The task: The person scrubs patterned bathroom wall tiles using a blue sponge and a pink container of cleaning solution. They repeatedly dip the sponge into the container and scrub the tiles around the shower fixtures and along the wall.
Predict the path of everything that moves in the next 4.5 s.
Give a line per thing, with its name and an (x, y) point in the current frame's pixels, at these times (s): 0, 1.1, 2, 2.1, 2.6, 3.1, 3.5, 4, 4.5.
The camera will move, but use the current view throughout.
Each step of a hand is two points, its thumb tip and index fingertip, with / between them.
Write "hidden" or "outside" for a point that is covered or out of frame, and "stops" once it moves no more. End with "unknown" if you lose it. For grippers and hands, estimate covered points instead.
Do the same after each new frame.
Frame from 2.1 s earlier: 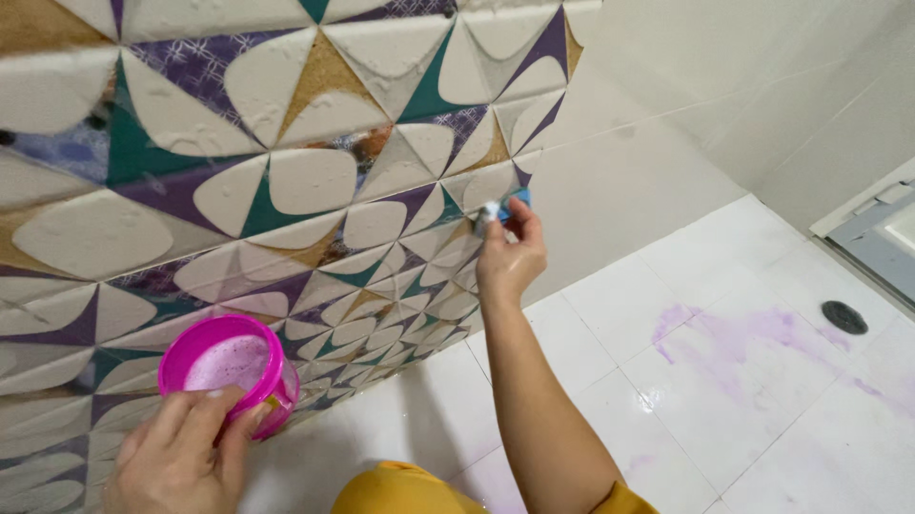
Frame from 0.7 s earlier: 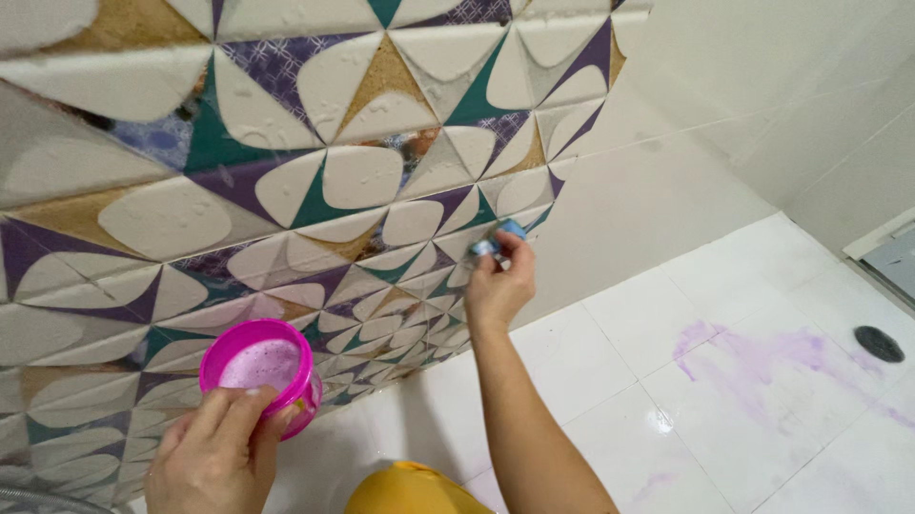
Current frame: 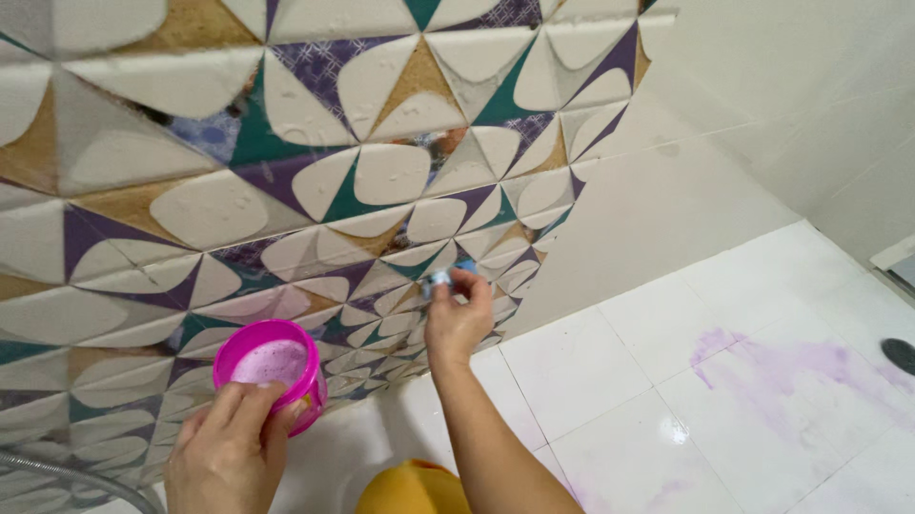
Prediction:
blue sponge: (450, 276) (430, 254) (282, 272) (330, 260) (297, 249) (279, 263) (248, 282) (198, 296) (309, 275)
pink plastic container: (272, 374) (212, 396) (188, 401) (192, 398) (229, 376) (221, 361) (195, 375) (162, 399) (149, 406)
left hand: (294, 408)/(278, 388) (241, 428)/(220, 410) (222, 438)/(200, 418) (227, 436)/(201, 415) (259, 416)/(240, 393) (262, 388)/(240, 375) (231, 397)/(209, 390) (195, 424)/(177, 408) (185, 437)/(162, 425)
right hand: (441, 282)/(453, 276) (421, 265)/(441, 243) (301, 306)/(273, 288) (340, 289)/(321, 272) (315, 283)/(290, 264) (309, 298)/(276, 279) (281, 318)/(242, 297) (205, 336)/(178, 318) (305, 308)/(287, 291)

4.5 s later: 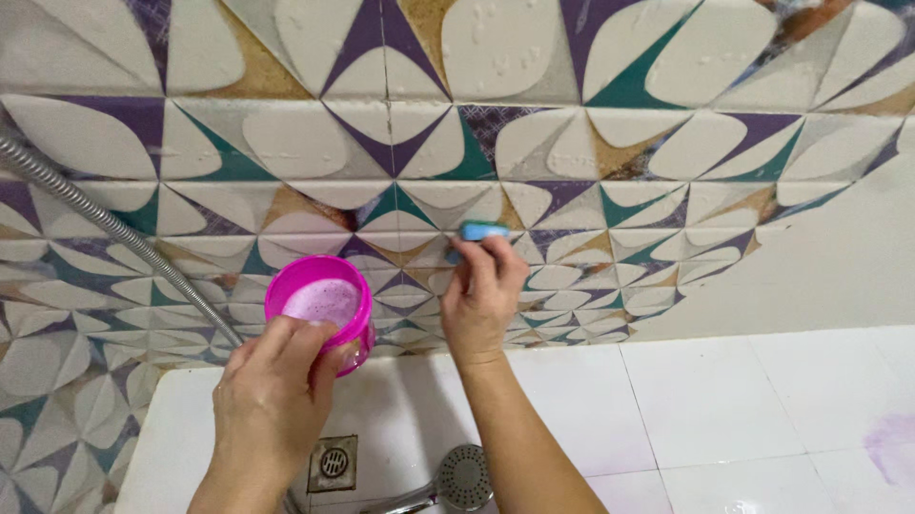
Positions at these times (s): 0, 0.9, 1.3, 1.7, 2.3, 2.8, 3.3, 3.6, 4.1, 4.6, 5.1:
blue sponge: (483, 233) (304, 239) (234, 271) (339, 263) (376, 271) (361, 287) (367, 279) (371, 299) (441, 279) (346, 312) (372, 289)
pink plastic container: (322, 311) (267, 356) (239, 371) (271, 363) (275, 361) (277, 359) (280, 360) (282, 360) (285, 361) (326, 370) (331, 360)
left hand: (344, 352)/(328, 333) (289, 386)/(277, 365) (271, 400)/(251, 391) (298, 394)/(275, 389) (299, 393)/(277, 384) (302, 390)/(280, 384) (303, 388)/(283, 383) (307, 392)/(286, 385) (307, 385)/(290, 381) (338, 393)/(303, 338) (341, 385)/(320, 335)
right hand: (466, 265)/(461, 243) (325, 291)/(287, 254) (249, 316)/(227, 292) (351, 293)/(336, 280) (369, 294)/(365, 289) (353, 298)/(366, 297) (364, 291)/(376, 294) (369, 301)/(381, 306) (434, 285)/(449, 288) (350, 340)/(358, 329) (374, 312)/(403, 294)

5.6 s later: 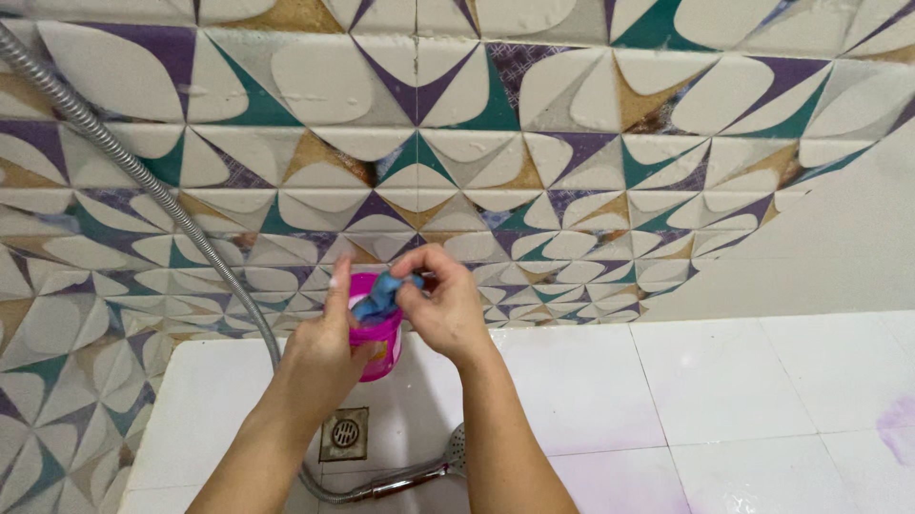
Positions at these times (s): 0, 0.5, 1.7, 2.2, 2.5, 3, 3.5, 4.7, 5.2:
blue sponge: (383, 294) (379, 295) (377, 272) (381, 260) (379, 264) (363, 267) (390, 243) (266, 273) (315, 243)
pink plastic container: (367, 326) (369, 312) (429, 314) (435, 312) (439, 313) (440, 313) (442, 312) (437, 314) (435, 314)
left hand: (373, 348)/(344, 261) (386, 331)/(370, 305) (372, 275)/(374, 257) (384, 262)/(376, 264) (383, 267)/(371, 270) (369, 271)/(356, 278) (397, 243)/(387, 249) (272, 274)/(250, 284) (350, 253)/(297, 247)
right hand: (403, 289)/(399, 275) (410, 279)/(389, 293) (447, 308)/(454, 308) (453, 308)/(464, 306) (457, 308)/(467, 306) (460, 308)/(472, 307) (460, 307)/(471, 308) (453, 309)/(467, 309) (450, 308)/(460, 310)

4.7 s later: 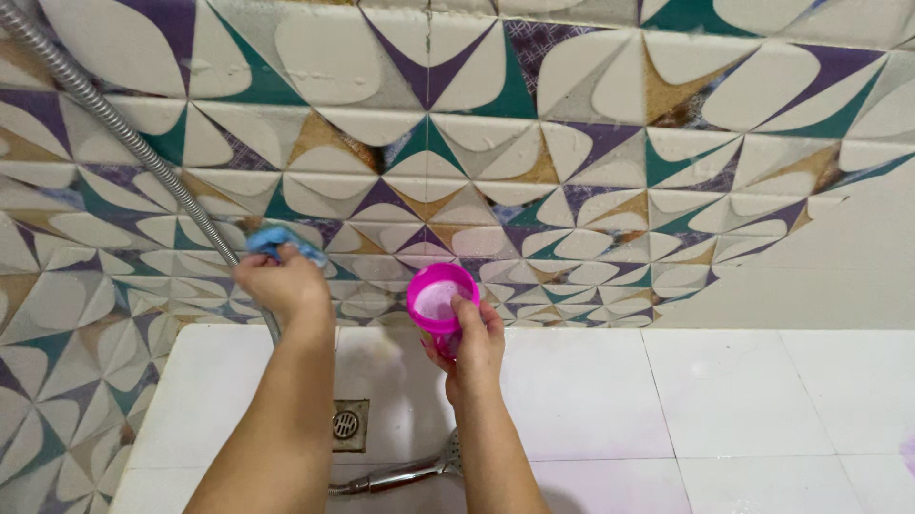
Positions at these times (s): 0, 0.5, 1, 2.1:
blue sponge: (282, 244) (329, 220) (257, 226) (263, 240)
left hand: (287, 245)/(266, 253) (363, 233)/(311, 222) (284, 240)/(262, 226) (288, 241)/(263, 240)

